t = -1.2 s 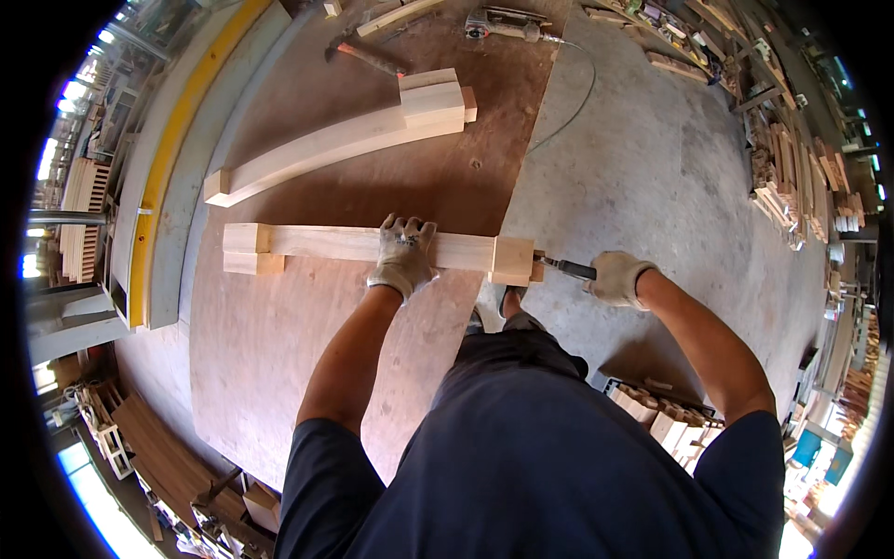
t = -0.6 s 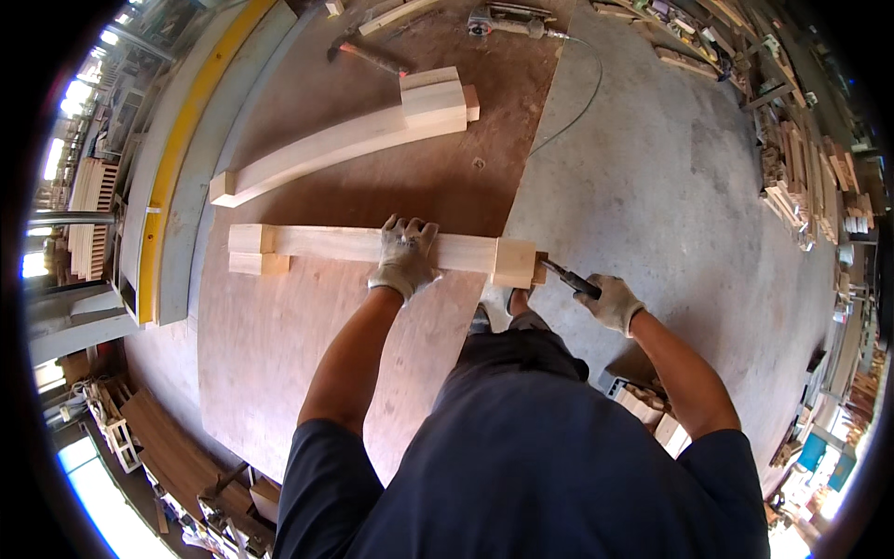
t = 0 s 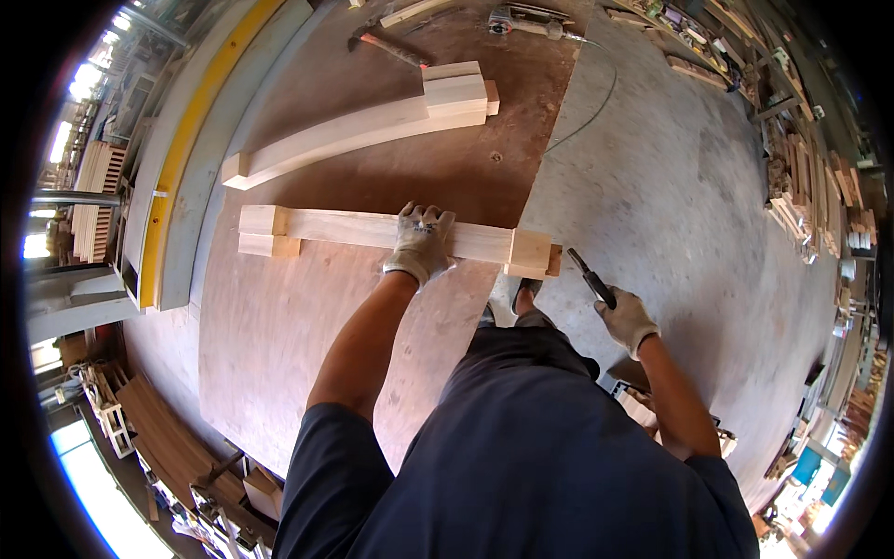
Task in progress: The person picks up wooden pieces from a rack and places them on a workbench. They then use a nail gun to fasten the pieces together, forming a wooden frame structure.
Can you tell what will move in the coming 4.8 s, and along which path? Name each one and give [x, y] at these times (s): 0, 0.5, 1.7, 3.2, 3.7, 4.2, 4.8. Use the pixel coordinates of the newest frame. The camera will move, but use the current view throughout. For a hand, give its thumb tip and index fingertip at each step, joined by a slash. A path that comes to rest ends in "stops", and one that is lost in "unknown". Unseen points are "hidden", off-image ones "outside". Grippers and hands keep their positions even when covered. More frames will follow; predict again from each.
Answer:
wooden leg with block ends: [397, 233] [396, 233] [397, 235] [401, 233] [404, 129] [369, 245] [379, 232]
black-handled chisel-like tool: [594, 281] [591, 286] [589, 276] [624, 345] [612, 354] [612, 335] [607, 305]
left hand: [452, 256]/[450, 216] [453, 255]/[450, 216] [453, 257]/[450, 216] [403, 250]/[399, 206] [401, 185]/[374, 173] [311, 220]/[319, 219] [347, 227]/[342, 232]
right hand: [597, 304]/[602, 293] [612, 303]/[616, 292] [608, 295]/[617, 292] [613, 362]/[613, 367] [605, 371]/[606, 376] [604, 349]/[602, 356] [601, 323]/[600, 331]

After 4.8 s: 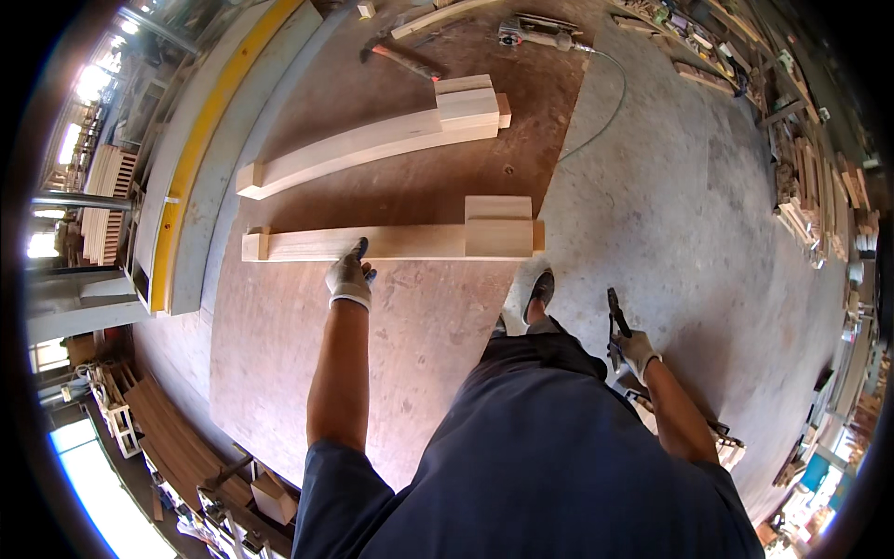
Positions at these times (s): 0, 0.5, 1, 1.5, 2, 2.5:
black-handled chisel-like tool: [617, 316] [593, 297] [589, 306] [585, 261] [579, 247] [578, 254]
left hand: [362, 238]/[357, 243] [455, 249]/[446, 203] [457, 254]/[448, 229] [481, 234]/[457, 223] stops
right hand: [611, 334]/[610, 341] [591, 329]/[594, 329] [591, 336]/[593, 335] [597, 286]/[603, 278] [600, 267]/[609, 262] [586, 279]/[590, 282]

